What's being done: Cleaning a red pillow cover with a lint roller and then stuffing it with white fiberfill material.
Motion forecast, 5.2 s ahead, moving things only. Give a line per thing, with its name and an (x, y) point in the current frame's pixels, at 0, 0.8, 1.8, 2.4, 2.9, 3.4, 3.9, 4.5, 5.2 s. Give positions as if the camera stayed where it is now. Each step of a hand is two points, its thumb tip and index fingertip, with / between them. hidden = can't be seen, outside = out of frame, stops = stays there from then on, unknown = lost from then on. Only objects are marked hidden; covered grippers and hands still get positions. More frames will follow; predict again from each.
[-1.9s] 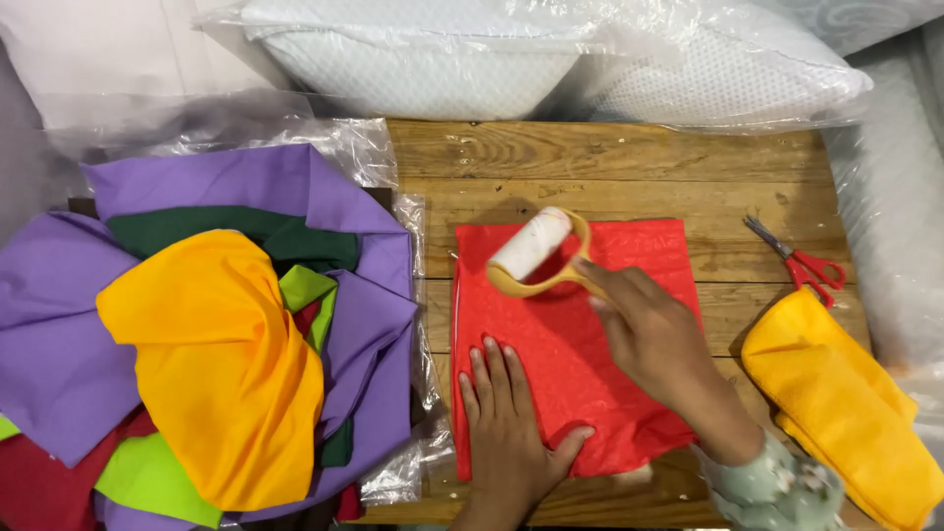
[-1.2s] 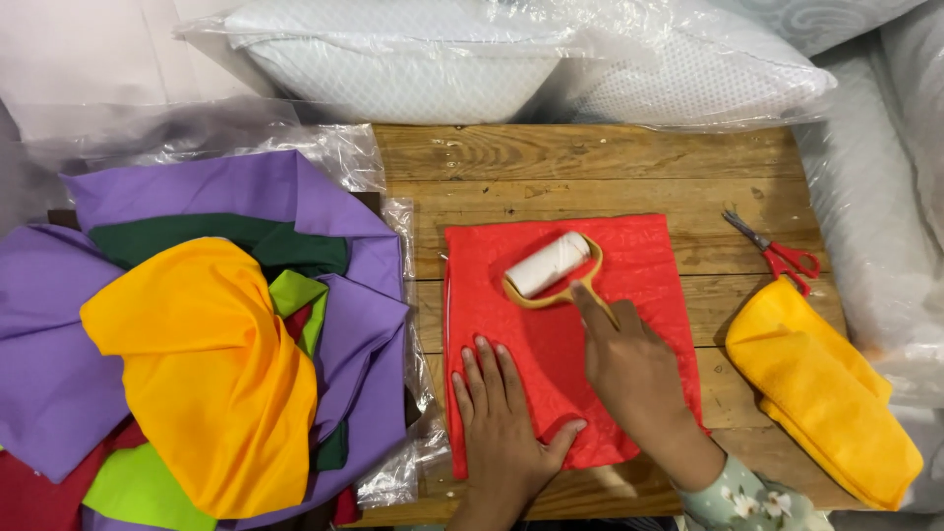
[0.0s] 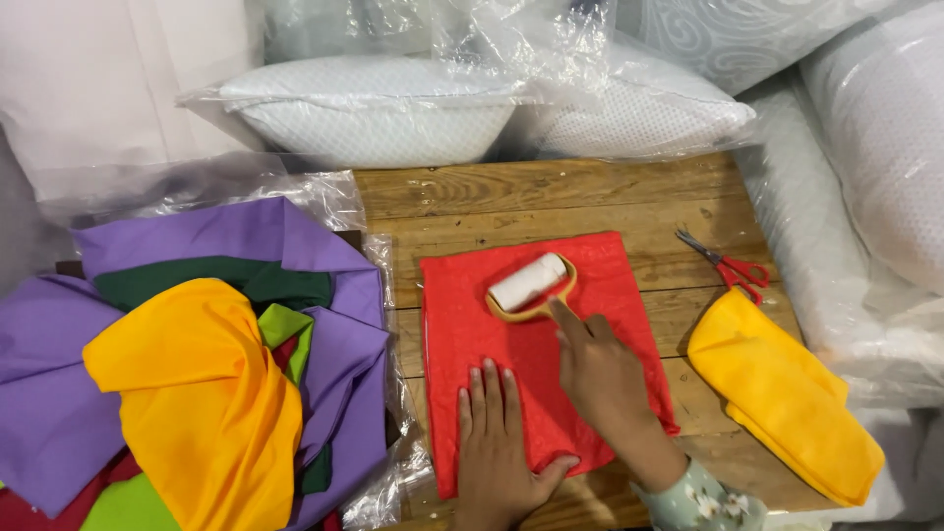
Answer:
lint roller with tan handle: (540, 296) (577, 226) (706, 375) (556, 374) (505, 290) (616, 378) (568, 221) (737, 307) (737, 307)
red pillow cover: (540, 358) (545, 359) (569, 357) (563, 351) (557, 359) (559, 355) (554, 356) (574, 358) (600, 382)
left hand: (580, 454)/(509, 370) (448, 284)/(423, 256) (507, 493)/(492, 458) (552, 493)/(558, 459) (550, 498)/(558, 460) (559, 501)/(567, 476) (561, 507)/(568, 469) (480, 428)/(454, 384) (506, 438)/(519, 414)
right hand: (563, 338)/(556, 302) (603, 266)/(617, 246) (730, 444)/(749, 402) (589, 430)/(570, 382) (529, 328)/(516, 286) (652, 440)/(635, 387) (591, 259)/(590, 224) (709, 349)/(734, 322) (589, 489)/(570, 475)

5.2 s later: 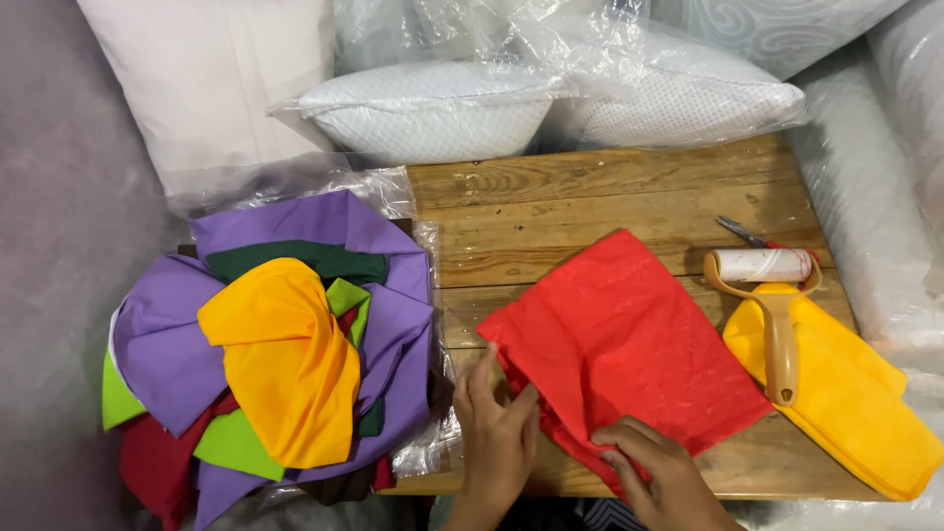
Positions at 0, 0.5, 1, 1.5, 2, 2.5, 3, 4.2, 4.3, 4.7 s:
red pillow cover: (622, 354) (590, 279) (583, 290) (588, 301) (559, 289) (550, 289) (584, 295) (600, 311) (593, 303) (579, 289)
left hand: (533, 401)/(544, 380) (485, 265)/(503, 252) (499, 300)/(504, 291) (507, 291)/(508, 263) (487, 288)/(479, 273) (472, 289)/(474, 263) (533, 300)/(543, 293) (528, 313)/(517, 265) (535, 299)/(522, 248) (502, 307)/(502, 248)
right hand: (610, 452)/(592, 440) (702, 309)/(693, 273) (639, 305)/(634, 284) (684, 284)/(668, 276) (626, 276)/(610, 284) (624, 284)/(618, 275) (668, 268)/(655, 272) (733, 284)/(671, 250) (721, 299)/(660, 266) (656, 281)/(685, 255)

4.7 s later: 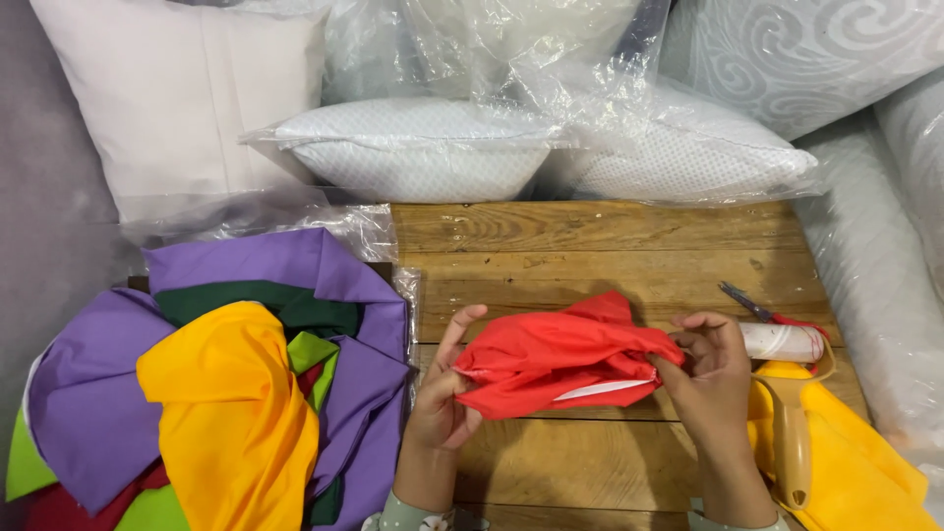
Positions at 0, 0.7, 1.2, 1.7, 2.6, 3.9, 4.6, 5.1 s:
red pillow cover: (568, 358) (561, 344) (547, 345) (566, 380) (593, 342) (570, 382) (509, 394) (471, 476)
left hand: (481, 382)/(484, 312) (473, 350)/(456, 316) (465, 348)/(457, 314) (478, 342)/(478, 304) (567, 427)/(540, 338) (507, 418)/(509, 386) (452, 437)/(451, 390) outside/(329, 529)
right hand: (652, 353)/(685, 327) (674, 346)/(666, 329) (618, 380)/(614, 384) (647, 424)/(647, 429) (671, 348)/(695, 322) (660, 357)/(641, 356) (589, 393)/(582, 379) (619, 405)/(628, 403)

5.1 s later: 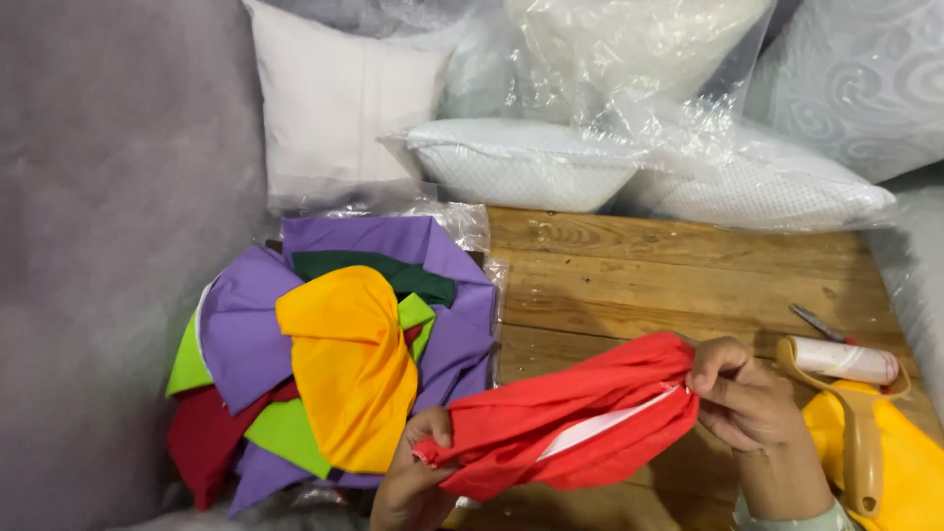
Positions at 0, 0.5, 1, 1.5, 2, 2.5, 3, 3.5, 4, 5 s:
red pillow cover: (568, 417) (538, 398) (560, 399) (556, 386) (547, 400) (434, 491) (434, 491) (434, 491) (434, 491) (589, 416)
clump of white fiberfill: hidden hidden hidden hidden hidden hidden hidden outside outside (592, 384)
left hand: (454, 466)/(444, 444) (466, 441)/(486, 398) (479, 434)/(506, 383) (504, 410)/(516, 369) (505, 416)/(483, 377) outside outside outside outside (539, 388)/(555, 399)
right hand: (698, 386)/(707, 384) (608, 407)/(605, 364) (638, 410)/(614, 363) (551, 409)/(535, 394) (556, 422)/(547, 387) outside outside outside (385, 500)/(380, 482) (624, 394)/(627, 389)

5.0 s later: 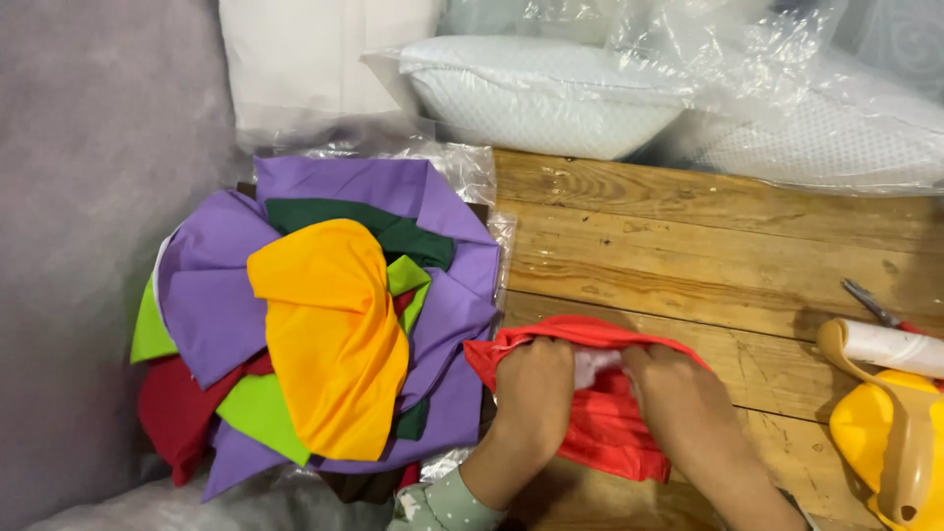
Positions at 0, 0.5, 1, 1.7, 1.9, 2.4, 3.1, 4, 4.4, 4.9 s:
red pillow cover: (590, 395) (611, 348) (600, 367) (626, 346) (613, 339) (603, 321) (617, 337) (665, 336) (650, 349) (634, 351)
clump of white fiberfill: (597, 366) (644, 343) (621, 373) (638, 373) (615, 362) (593, 333) (615, 357) (648, 348) (632, 365) (630, 364)
left hand: (538, 366)/(556, 379) (600, 399)/(627, 321) (608, 353)/(602, 350) (632, 406)/(624, 343) (616, 401)/(613, 342) (598, 357)/(590, 307) (621, 358)/(616, 337) (665, 408)/(664, 353) (604, 387)/(624, 362) (604, 393)/(606, 385)
right hand: (633, 379)/(636, 373) (664, 348)/(672, 325) (643, 396)/(622, 365) (645, 390)/(654, 362) (644, 395)/(628, 346) (606, 358)/(602, 337) (633, 374)/(620, 351) (654, 381)/(649, 373) (632, 386)/(632, 350) (661, 389)/(643, 381)

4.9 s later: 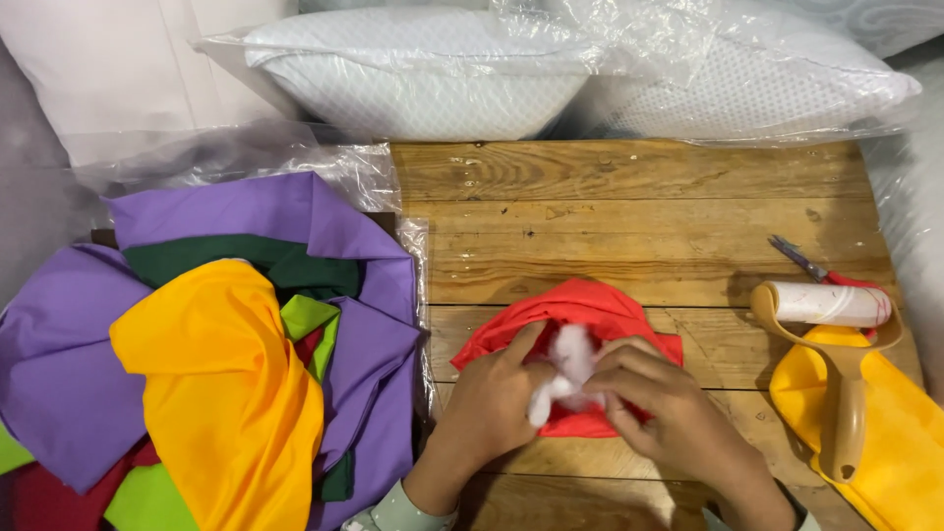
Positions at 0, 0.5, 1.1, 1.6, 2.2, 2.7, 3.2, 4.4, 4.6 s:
red pillow cover: (572, 347) (598, 353) (587, 344) (578, 338) (584, 343) (570, 335) (559, 354) (571, 361) (572, 357)
clump of white fiberfill: (566, 369) (581, 366) (551, 360) (569, 355) (566, 353) (556, 344) (580, 362) (581, 362) (586, 373)
left hand: (544, 401)/(546, 391) (532, 382)/(555, 330) (542, 393)/(524, 373) (519, 363)/(552, 329) (511, 374)/(546, 337) (489, 350)/(512, 309) (522, 378)/(527, 344) (497, 350)/(519, 342) (517, 387)/(550, 318)
right hand: (599, 396)/(579, 390) (587, 385)/(604, 394) (538, 422)/(554, 388) (569, 407)/(569, 388) (572, 383)/(592, 378) (595, 369)/(592, 374) (573, 414)/(605, 398) (612, 371)/(611, 318) (598, 415)/(618, 306)

